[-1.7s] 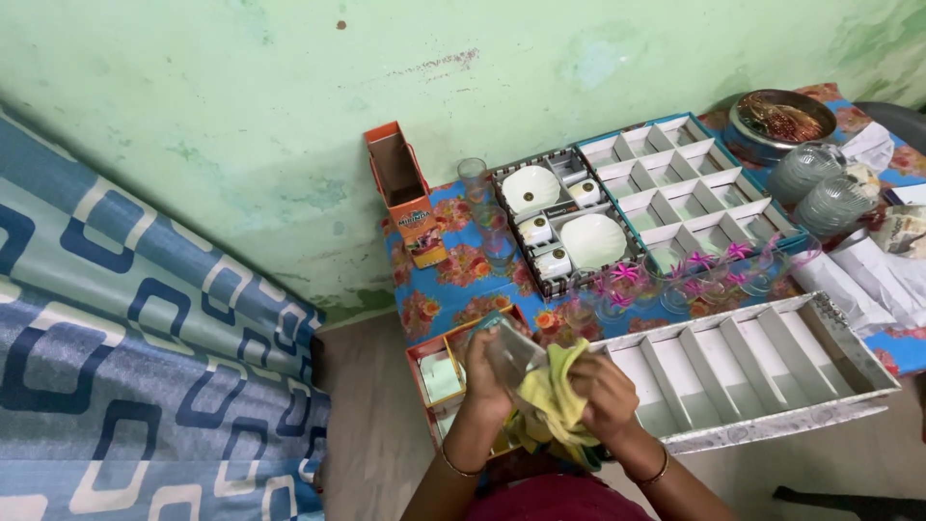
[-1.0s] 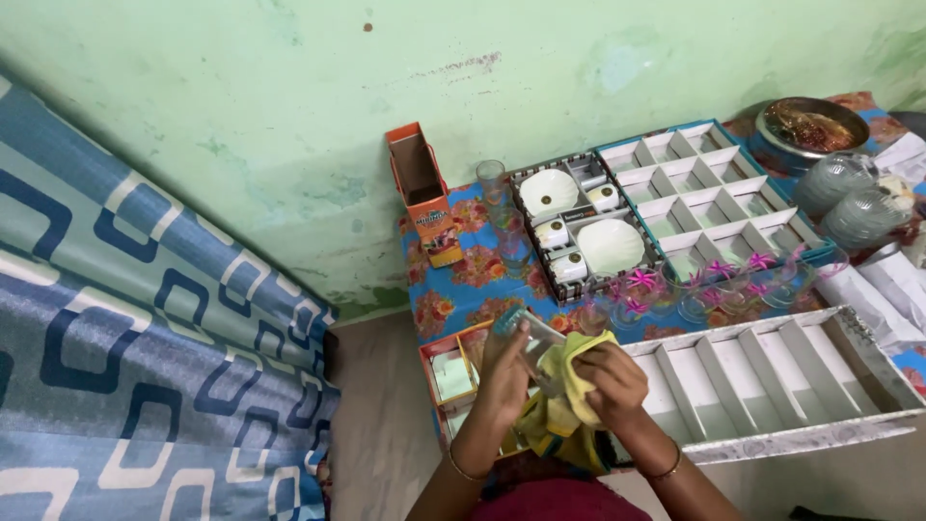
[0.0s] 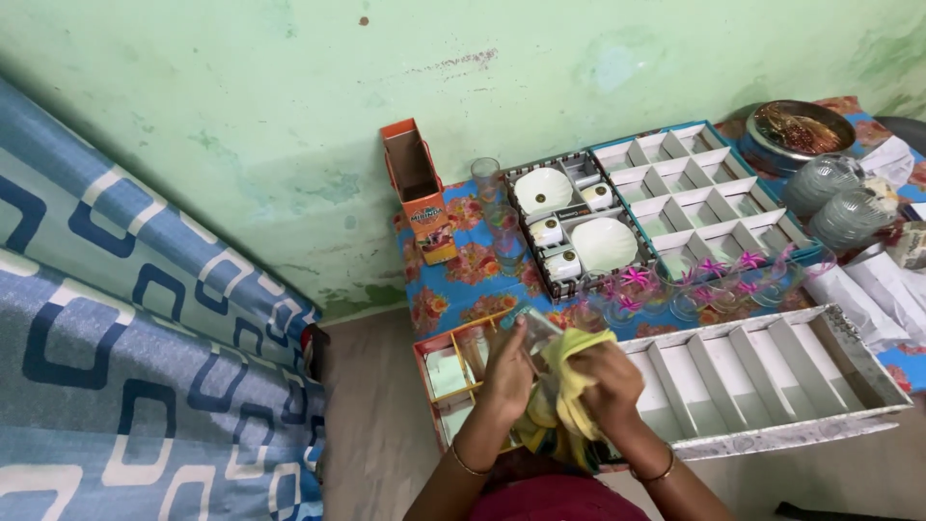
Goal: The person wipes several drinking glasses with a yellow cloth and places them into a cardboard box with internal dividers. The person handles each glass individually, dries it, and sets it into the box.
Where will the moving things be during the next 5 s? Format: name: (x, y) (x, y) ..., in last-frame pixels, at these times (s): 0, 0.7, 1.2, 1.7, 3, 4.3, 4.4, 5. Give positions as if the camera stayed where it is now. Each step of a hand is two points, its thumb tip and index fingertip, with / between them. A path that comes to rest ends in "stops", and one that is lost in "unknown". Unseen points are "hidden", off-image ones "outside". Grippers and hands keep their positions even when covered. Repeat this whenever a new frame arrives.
yellow cloth: (564, 388) (592, 377) (558, 401) (581, 398) (549, 403) (562, 404) (568, 402) (546, 411)
clear glass with blue base: (535, 333) (510, 345) (527, 354) (515, 357) (520, 350) (523, 354) (522, 357) (519, 362)
left hand: (525, 325)/(542, 334) (545, 356)/(509, 316) (564, 369)/(506, 307) (540, 349)/(491, 296) (521, 331)/(519, 314) (502, 333)/(521, 316) (484, 328)/(518, 320) (491, 329)/(506, 325)
right hand: (569, 364)/(573, 357) (635, 336)/(626, 322) (544, 387)/(541, 362) (592, 372)/(582, 356) (556, 377)/(545, 363) (559, 385)/(554, 369) (572, 376)/(569, 354) (541, 409)/(550, 399)

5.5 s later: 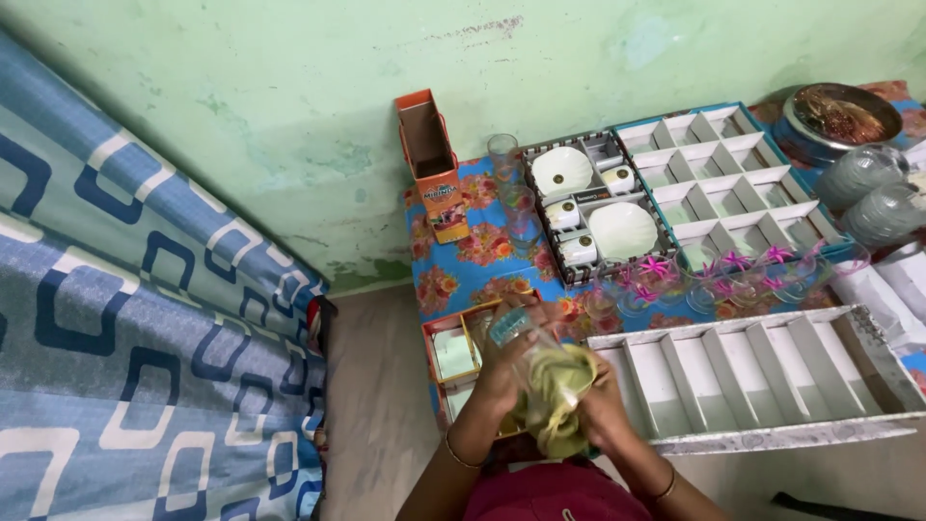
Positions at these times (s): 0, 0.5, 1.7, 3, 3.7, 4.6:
yellow cloth: (558, 397) (557, 390) (633, 399) stops
clear glass with blue base: (530, 347) (512, 344) (529, 327) (506, 319) stops
left hand: (527, 337)/(537, 310) (498, 331)/(503, 314) (508, 344)/(522, 345) (515, 355)/(493, 317) (513, 355)/(491, 317) (510, 356)/(480, 321)
right hand: (555, 373)/(555, 360) (560, 376)/(557, 359) (552, 328)/(555, 302) (505, 320)/(503, 274) (505, 315)/(527, 284) (517, 314)/(517, 291)

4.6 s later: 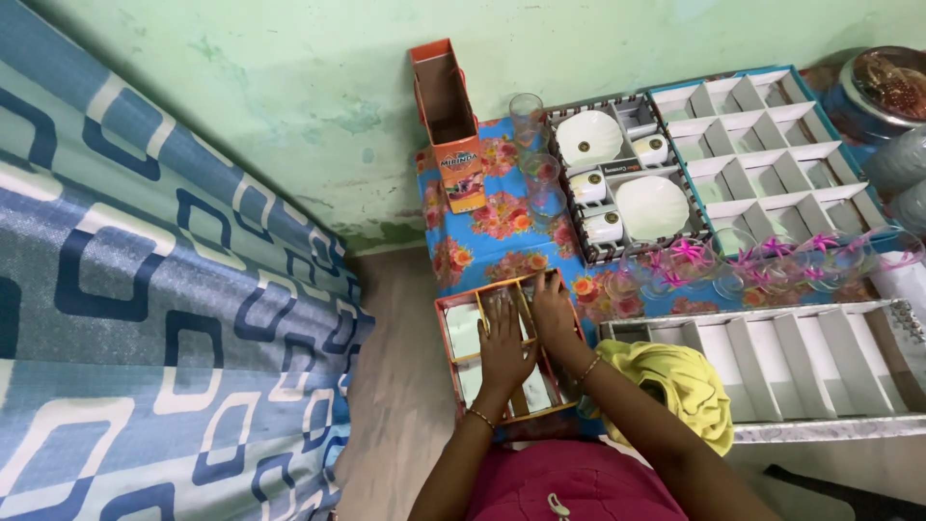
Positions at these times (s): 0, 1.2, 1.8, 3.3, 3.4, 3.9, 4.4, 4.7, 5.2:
yellow cloth: (668, 391) (679, 395) (812, 386) (663, 379) (639, 355) (642, 405) (644, 371) (630, 394) (637, 377)
clear glass with yellow base: (546, 201) (555, 196) (562, 250) (586, 334) (561, 331) (591, 371) (573, 343) (581, 345) (569, 315)
left hand: (539, 340)/(510, 302) (560, 218)/(564, 208) (529, 266)/(544, 257) (600, 337)/(585, 356) (543, 287)/(575, 293) (610, 433)/(585, 405) (573, 305)/(575, 307) (608, 365)/(609, 361) (574, 321)/(588, 311)
right hand: (546, 295)/(547, 271) (716, 373)/(712, 369) (876, 354)/(885, 326) (599, 313)/(602, 319) (567, 340)/(571, 308) (614, 419)/(568, 348) (590, 350)/(589, 324) (624, 395)/(589, 333) (592, 369)/(628, 327)

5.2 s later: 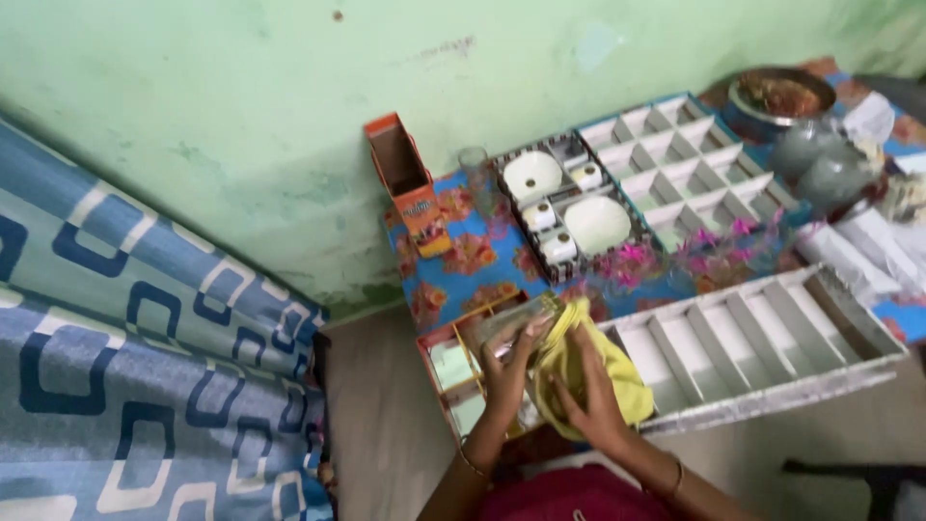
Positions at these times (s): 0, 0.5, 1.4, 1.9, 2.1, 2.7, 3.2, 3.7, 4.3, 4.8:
yellow cloth: (596, 376) (579, 383) (595, 369) (612, 379) (612, 369) (678, 334) (660, 348) (665, 348) (682, 354) (663, 386)
clear glass with yellow base: (524, 329) (534, 340) (530, 355) (561, 373) (576, 336) (614, 356) (632, 335) (684, 334) (635, 318) (631, 359)
left hand: (529, 333)/(541, 322) (549, 347)/(561, 340) (551, 359)/(545, 360) (578, 418)/(584, 400) (607, 378)/(612, 357) (595, 359)/(617, 347) (618, 325)/(642, 311) (640, 339)/(674, 325) (653, 335)/(655, 314) (643, 377)/(644, 381)
right hand: (556, 377)/(578, 330) (590, 357)/(587, 320) (527, 385)/(513, 342) (589, 418)/(561, 349) (602, 352)/(603, 304) (611, 353)/(598, 324) (637, 345)/(676, 300) (681, 358)/(661, 309) (690, 334)/(686, 304) (651, 362)/(623, 340)

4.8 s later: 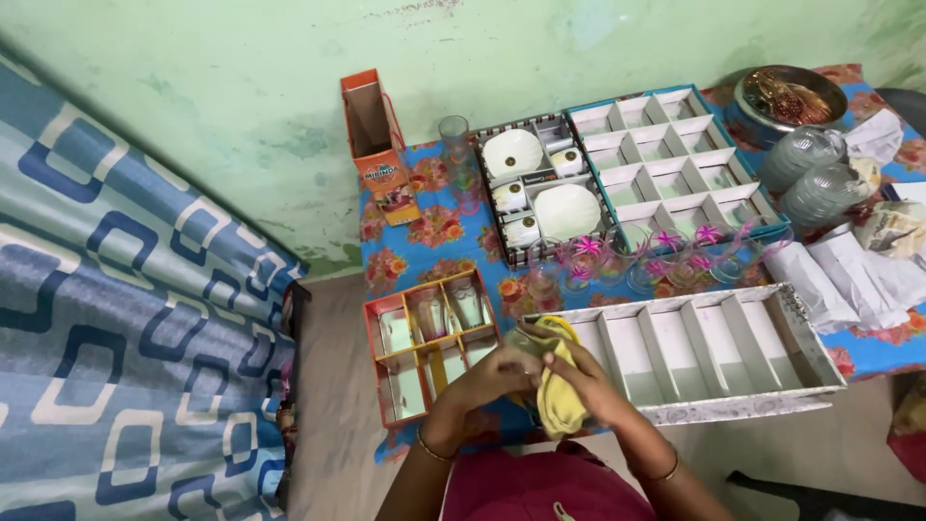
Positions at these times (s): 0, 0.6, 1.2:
yellow cloth: (558, 384) (549, 370) (533, 345)
clear glass with yellow base: (527, 353) (531, 351) (471, 339)
left hand: (532, 372)/(537, 376) (550, 388)/(531, 324) (483, 360)/(470, 313)
right hand: (547, 358)/(535, 334) (570, 342)/(553, 333) (531, 350)/(525, 340)

